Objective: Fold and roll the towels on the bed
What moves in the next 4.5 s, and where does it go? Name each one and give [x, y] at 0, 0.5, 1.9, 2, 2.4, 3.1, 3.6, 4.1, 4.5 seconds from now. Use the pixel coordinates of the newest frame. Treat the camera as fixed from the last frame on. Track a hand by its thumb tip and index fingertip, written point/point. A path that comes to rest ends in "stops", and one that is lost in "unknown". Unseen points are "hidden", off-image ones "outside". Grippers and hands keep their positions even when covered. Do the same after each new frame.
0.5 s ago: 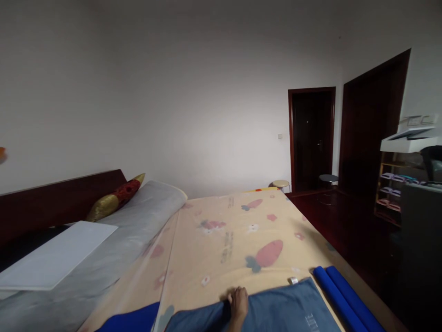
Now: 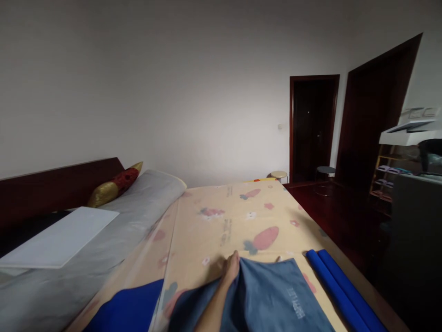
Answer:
gray-blue towel with white lettering: [256, 304] [246, 255] [255, 309] [255, 311] [256, 316] [256, 314] [256, 316] [258, 330] [253, 321]
left hand: [243, 256]/[240, 259] [188, 237]/[186, 236] outside outside outside outside outside outside outside/[250, 308]
right hand: [263, 317]/[258, 302] [297, 233]/[299, 226] outside outside outside outside/[293, 316] outside outside outside/[264, 312]

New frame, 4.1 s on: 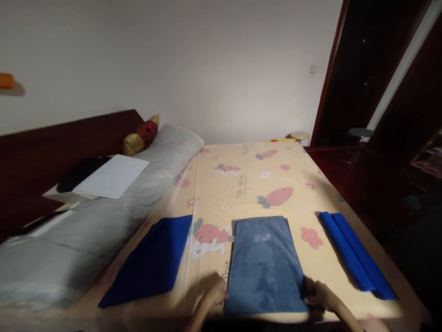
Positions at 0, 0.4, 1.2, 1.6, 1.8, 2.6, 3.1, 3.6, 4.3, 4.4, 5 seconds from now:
gray-blue towel with white lettering: [264, 263] [262, 259] [262, 259] [259, 244] [258, 245] [252, 237] [252, 237] [252, 237] [252, 237] [252, 237] [258, 262]
left hand: [230, 289]/[227, 290] [256, 263]/[258, 246] [240, 239]/[241, 232] [239, 233]/[238, 226] [237, 231]/[238, 225] [247, 235]/[246, 223] [241, 233]/[239, 224] [252, 258]/[251, 244] [258, 285]/[258, 267] [254, 286]/[255, 268] [246, 302]/[251, 291]
right hand: [307, 293]/[310, 291] [272, 265]/[270, 250] [277, 238]/[278, 229] [281, 228]/[281, 224] [285, 227]/[282, 221] [267, 232]/[265, 223] [271, 231]/[273, 222] [265, 255]/[265, 242] [271, 285]/[269, 267] [275, 284]/[273, 267] [291, 292]/[289, 287]

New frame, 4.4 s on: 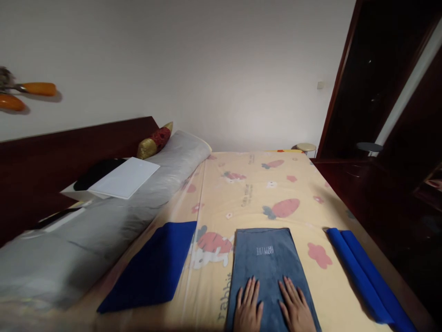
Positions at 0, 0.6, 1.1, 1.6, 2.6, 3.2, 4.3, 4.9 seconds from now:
left hand: [258, 305]/[259, 284] [249, 323]/[254, 310] outside/[258, 327] [232, 319]/[232, 317] unknown
right hand: [281, 306]/[279, 285] [299, 317]/[296, 310] [295, 330]/[288, 325] [315, 313]/[311, 308] outside/[241, 327] [319, 331]/[310, 307] [312, 303]/[307, 293] [278, 304]/[272, 299]

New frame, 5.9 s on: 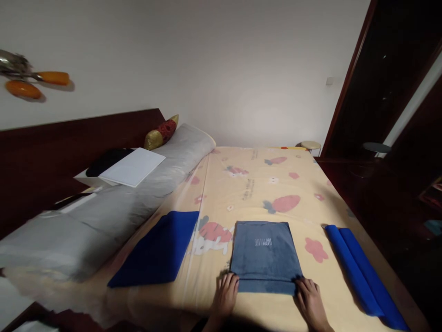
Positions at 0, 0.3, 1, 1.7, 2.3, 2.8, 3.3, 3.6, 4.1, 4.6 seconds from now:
left hand: [236, 282]/[240, 280] [256, 286]/[262, 282] [252, 287]/[260, 274] [259, 289]/[267, 275] [252, 284]/[259, 271] [249, 283]/[254, 270] [243, 278]/[246, 263] [254, 283]/[260, 268] [237, 296]/[245, 280] [241, 281]/[247, 273]
right hand: [296, 290]/[292, 282] [277, 291]/[270, 283] [271, 292]/[265, 277] [270, 291]/[264, 276] [278, 287]/[272, 273] [278, 281]/[276, 269] [278, 277]/[278, 264] [270, 280]/[267, 268] [296, 300]/[288, 284] [290, 280]/[286, 278]

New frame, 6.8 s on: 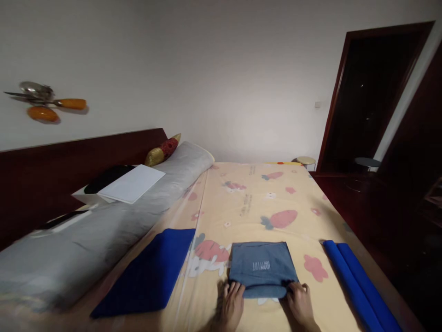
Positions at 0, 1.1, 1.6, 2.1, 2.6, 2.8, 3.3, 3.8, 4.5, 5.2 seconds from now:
gray-blue towel with white lettering: [262, 271] [262, 284] [261, 284] [261, 282] [260, 279] [260, 278] [261, 278] [261, 277] [261, 282] [263, 283]
left hand: [238, 298]/[246, 288] [248, 305]/[255, 288] [241, 296]/[245, 280] [238, 279]/[240, 265] [230, 263]/[235, 255] [230, 262]/[235, 257] [231, 254]/[234, 253] [238, 259]/[243, 249] [241, 278]/[244, 260] [233, 304]/[243, 295]
right hand: [291, 292]/[286, 291] [278, 307]/[271, 293] [284, 298]/[279, 287] [282, 279]/[281, 271] [289, 260]/[285, 258] [290, 259]/[285, 258] [293, 261]/[286, 255] [282, 267]/[282, 253] [280, 279]/[277, 262] [291, 296]/[282, 282]

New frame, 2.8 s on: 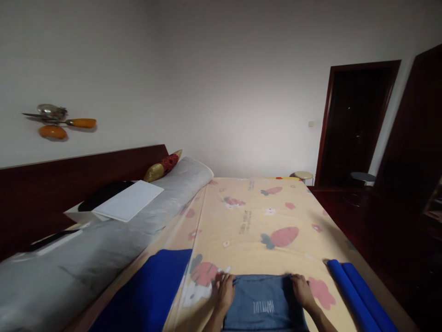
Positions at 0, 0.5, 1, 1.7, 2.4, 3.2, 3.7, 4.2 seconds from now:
left hand: [231, 287]/[236, 281] [231, 278]/[235, 276] [239, 283]/[244, 271] [242, 306]/[246, 284] outside/[246, 327] outside/[241, 328] outside/[235, 328] [256, 328]/[263, 304]
right hand: [295, 282]/[289, 281] [298, 284]/[291, 277] [287, 292]/[286, 275] [286, 306]/[281, 285] [298, 327]/[287, 310] outside/[292, 323] outside/[300, 329] [271, 329]/[267, 308]

